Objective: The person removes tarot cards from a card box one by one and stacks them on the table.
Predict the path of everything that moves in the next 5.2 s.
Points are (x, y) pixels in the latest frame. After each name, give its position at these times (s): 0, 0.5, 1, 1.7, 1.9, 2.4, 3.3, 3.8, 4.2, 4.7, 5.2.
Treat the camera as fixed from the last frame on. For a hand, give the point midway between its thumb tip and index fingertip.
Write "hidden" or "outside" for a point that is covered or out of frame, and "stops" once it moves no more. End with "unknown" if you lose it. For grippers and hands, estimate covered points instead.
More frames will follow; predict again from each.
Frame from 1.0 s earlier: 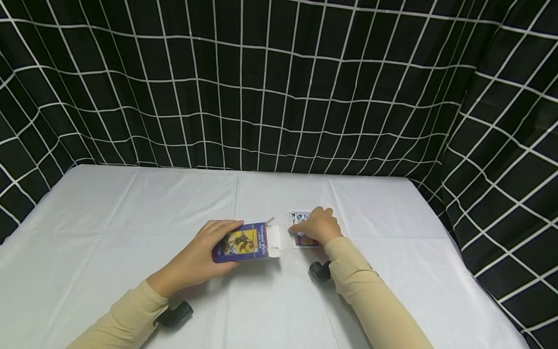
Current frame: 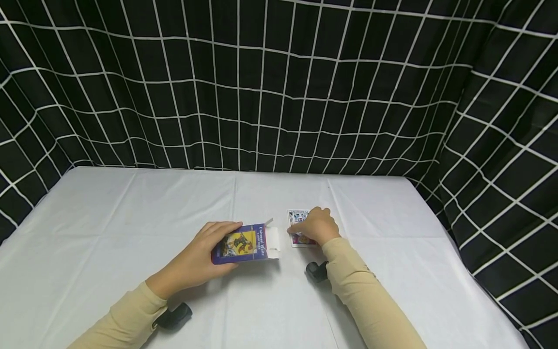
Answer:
blue tarot card with red cross flag (Judgement): (303, 228) (296, 216) stops
red and yellow tarot card (King of Wands): hidden hidden hidden hidden hidden hidden (270, 239) (275, 242) (276, 245) (279, 244) (282, 242)
right hand: (311, 221) (313, 208) (306, 216) (297, 226) (293, 229) (286, 232) (284, 236) (290, 231) (290, 230) (297, 228) (303, 224)

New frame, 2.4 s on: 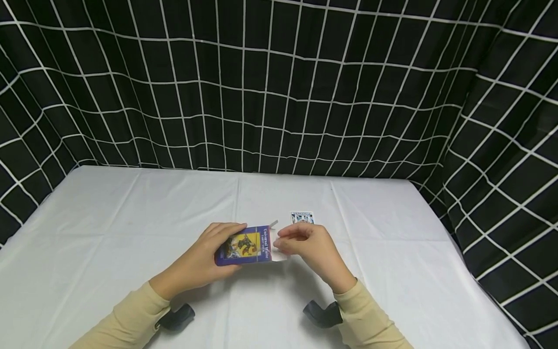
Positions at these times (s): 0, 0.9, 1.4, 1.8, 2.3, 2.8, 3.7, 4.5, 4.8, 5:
red and yellow tarot card (King of Wands): hidden (273, 241) (277, 243) (279, 247) (282, 246) (285, 244) (287, 244) stops
right hand: (289, 234) (287, 238) (292, 233) (293, 232) (300, 230) (306, 226) (310, 226) (314, 225) stops

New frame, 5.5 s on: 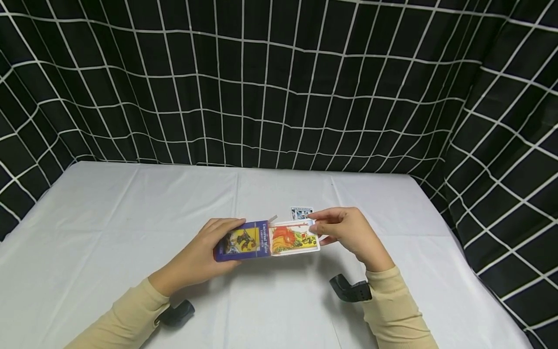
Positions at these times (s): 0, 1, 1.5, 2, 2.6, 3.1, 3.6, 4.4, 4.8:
red and yellow tarot card (King of Wands): (294, 238) (298, 236) (301, 235) (307, 228) (310, 217) (311, 209) (314, 208) (316, 202) (312, 202)
right hand: (319, 219) (324, 216) (329, 215) (335, 211) (343, 210) (342, 211) (343, 207) (336, 218) (333, 219)

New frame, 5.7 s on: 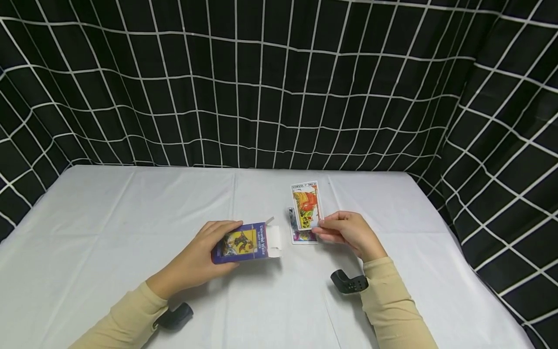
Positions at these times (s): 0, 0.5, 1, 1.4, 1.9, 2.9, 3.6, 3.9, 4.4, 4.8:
red and yellow tarot card (King of Wands): (307, 207) (306, 215) (304, 220) (302, 222) (304, 224) (304, 225) (298, 216) stops
right hand: (329, 219) (326, 224) (323, 228) (324, 229) (325, 234) (326, 234) (321, 218) (312, 218) (302, 222) (294, 226)

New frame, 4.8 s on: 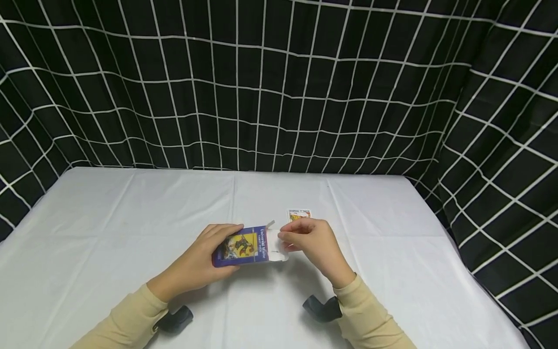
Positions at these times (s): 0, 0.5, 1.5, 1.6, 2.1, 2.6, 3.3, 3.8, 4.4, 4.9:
blue tarot card with knight on a white horse: hidden hidden (276, 245) (277, 244) (279, 244) (281, 244) (285, 243) (288, 242) (291, 240) (295, 240)
right hand: (294, 228) (288, 230) (286, 233) (287, 232) (295, 229) (300, 226) (307, 224) (311, 223) (316, 220) (321, 218)

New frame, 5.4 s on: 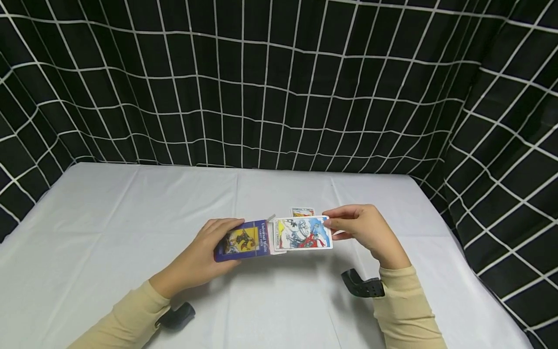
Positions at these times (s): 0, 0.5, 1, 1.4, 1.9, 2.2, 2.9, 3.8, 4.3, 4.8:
blue tarot card with knight on a white horse: (303, 233) (308, 220) (306, 220) (308, 216) (307, 214) (309, 210) (309, 210) (305, 222) stops
right hand: (332, 216) (340, 211) (338, 214) (338, 212) (337, 219) (337, 217) (331, 224) (325, 233) (325, 235) (326, 240)

